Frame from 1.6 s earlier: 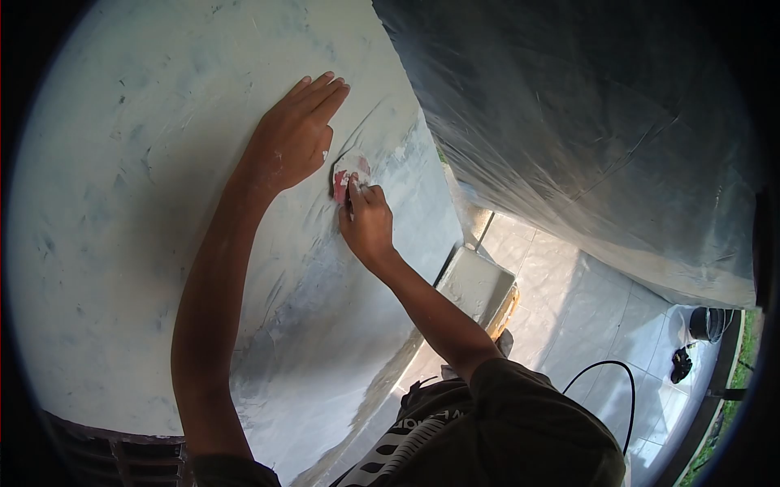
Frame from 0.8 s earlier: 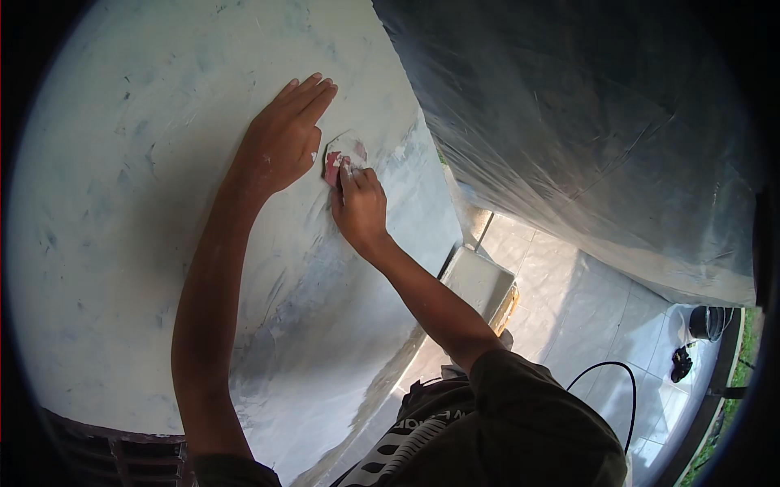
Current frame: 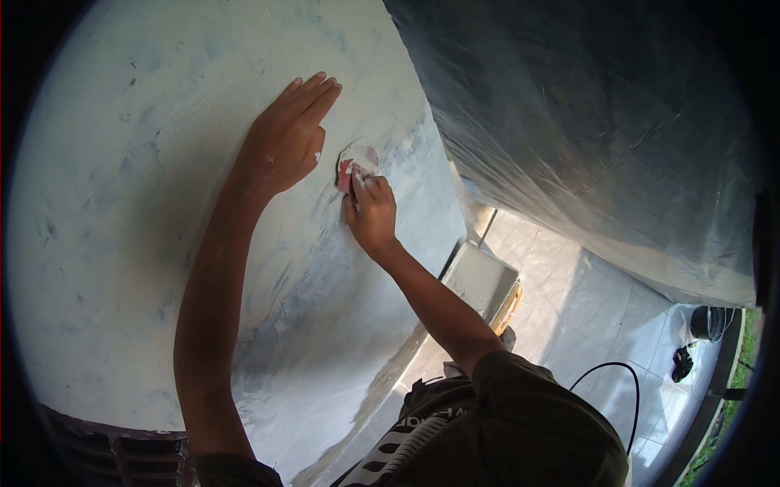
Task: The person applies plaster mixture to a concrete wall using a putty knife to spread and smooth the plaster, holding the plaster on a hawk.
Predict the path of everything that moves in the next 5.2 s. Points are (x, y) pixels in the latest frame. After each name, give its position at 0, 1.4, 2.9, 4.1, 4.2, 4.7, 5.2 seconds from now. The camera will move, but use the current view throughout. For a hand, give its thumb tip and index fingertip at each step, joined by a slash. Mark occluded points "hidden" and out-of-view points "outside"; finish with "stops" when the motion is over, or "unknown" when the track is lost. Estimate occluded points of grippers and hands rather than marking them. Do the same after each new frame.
plaster-covered pink putty scraper: (356, 164) (406, 109) (377, 139) (413, 111) (394, 124) (410, 110) (390, 229)
right hand: (351, 198)/(353, 173) (403, 139)/(405, 117) (373, 172)/(373, 151) (408, 137)/(409, 119) (389, 155)/(390, 136) (407, 138)/(406, 118) (399, 247)/(398, 229)

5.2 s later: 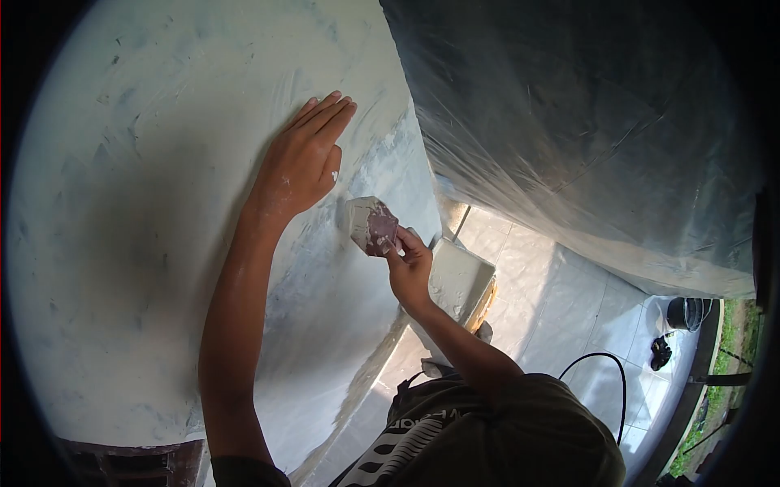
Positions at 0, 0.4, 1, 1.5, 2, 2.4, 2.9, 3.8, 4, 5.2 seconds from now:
plaster-covered pink putty scraper: (373, 225) (438, 226) (477, 262) (467, 283) (442, 283) (434, 283) (434, 284) (442, 272) (452, 270) (459, 217)
left hand: (324, 142)/(348, 109) (359, 196)/(378, 166) (415, 268)/(417, 248) (417, 289)/(415, 276) (417, 296)/(414, 284) (417, 302)/(415, 289) (417, 302)/(415, 289) (421, 300)/(417, 288) (421, 296)/(417, 282) (400, 222)/(397, 191)
right hand: (382, 243)/(381, 224) (447, 240)/(445, 231) (482, 272)/(483, 265) (470, 289)/(472, 285) (444, 287)/(448, 285) (435, 287)/(438, 285) (434, 286)/(437, 285) (443, 276)/(445, 272) (454, 276)/(455, 272) (465, 230)/(466, 213)

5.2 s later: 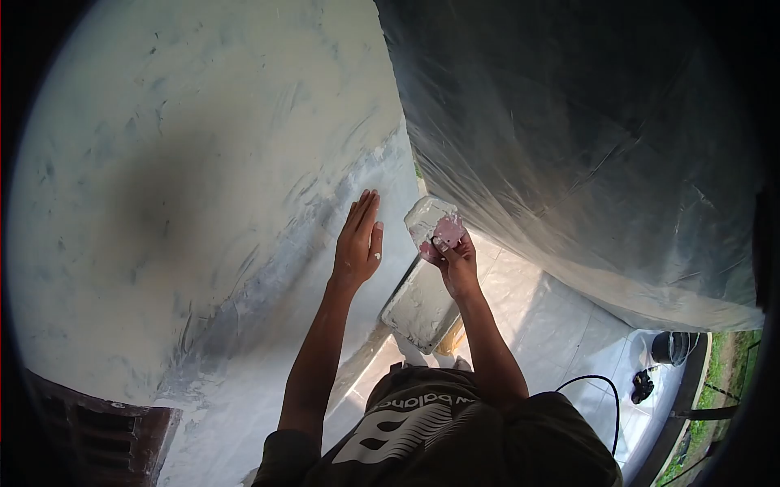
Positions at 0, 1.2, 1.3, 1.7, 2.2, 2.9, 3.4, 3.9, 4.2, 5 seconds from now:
plaster-covered pink putty scraper: (434, 226) (393, 141) (384, 154) (403, 130) (402, 150) (408, 133) (402, 134) (397, 154) (395, 146) (376, 175)
left hand: (377, 223)/(376, 196) (373, 163)/(375, 140) (368, 163)/(371, 139) (370, 159)/(374, 136) stops
right hand: (438, 239)/(441, 223) (386, 162)/(392, 146) (377, 176)/(384, 160) (395, 153)/(401, 140) (396, 168)/(400, 152) (398, 156)/(404, 142) (393, 160)/(398, 144) (393, 175)/(396, 157) (388, 167)/(395, 153) (379, 189)/(380, 176)

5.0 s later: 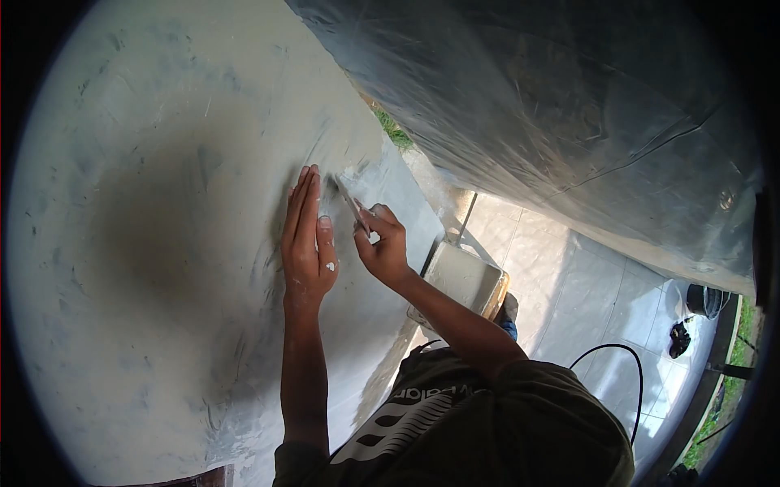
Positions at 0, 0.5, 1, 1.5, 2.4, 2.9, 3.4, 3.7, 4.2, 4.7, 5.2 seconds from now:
plaster-covered pink putty scraper: (351, 205) (343, 213) (346, 183) (362, 168) (372, 192) (358, 220) (360, 201) (398, 147) (379, 169) (364, 171) (388, 173)
right hand: (360, 222)/(356, 206) (356, 231)/(352, 211) (345, 219)/(348, 193) (362, 199)/(365, 174) (376, 219)/(375, 194) (366, 242)/(364, 220) (362, 228)/(362, 205) (389, 176)/(392, 155) (381, 197)/(377, 181) (370, 196)/(370, 171) (398, 196)/(393, 176)

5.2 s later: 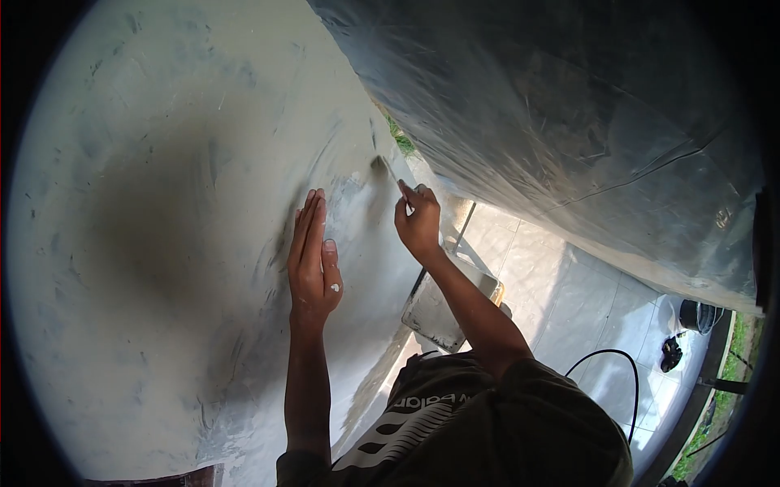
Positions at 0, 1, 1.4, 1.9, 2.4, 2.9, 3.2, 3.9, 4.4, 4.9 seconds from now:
plaster-covered pink putty scraper: (394, 179) (409, 133) (365, 200) (343, 208) (351, 193) (361, 188) (388, 183) (395, 143) (373, 169) (338, 226)
left hand: (325, 239)/(322, 199) (332, 238)/(329, 198) (329, 241)/(325, 200) (326, 243)/(323, 201) (327, 247)/(324, 206) (330, 248)/(327, 206) (326, 252)/(322, 210) (324, 252)/(321, 210) (323, 252)/(320, 210) (318, 255)/(313, 212)
right hand: (403, 203)/(399, 183) (406, 158)/(408, 138) (369, 225)/(370, 202) (345, 242)/(345, 213) (348, 228)/(353, 199) (356, 220)/(363, 192) (381, 214)/(386, 188) (385, 172)/(390, 148) (370, 206)/(374, 176) (348, 251)/(344, 226)

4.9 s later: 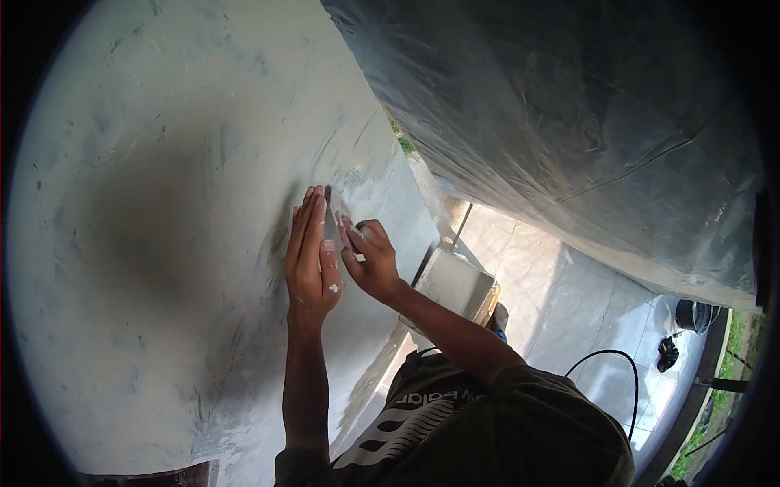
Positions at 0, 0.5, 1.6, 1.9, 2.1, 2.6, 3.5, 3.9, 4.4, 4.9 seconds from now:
plaster-covered pink putty scraper: (340, 215) (333, 205) (324, 193) (369, 139) (320, 207) (347, 174) (386, 158) (353, 209) (345, 249) (431, 243)
left hand: (322, 239)/(319, 197) (322, 242)/(317, 199) (317, 245)/(314, 200) (316, 246)/(311, 201) (301, 240)/(297, 194) (284, 275)/(281, 226) unknown
right hand: (349, 240)/(346, 216) (341, 239)/(337, 214) (337, 222)/(333, 200) (365, 180)/(366, 153) (328, 246)/(321, 222) (348, 210)/(346, 184) (378, 196)/(383, 169) (356, 235)/(357, 209) (355, 273)/(352, 250) (436, 256)/(428, 248)

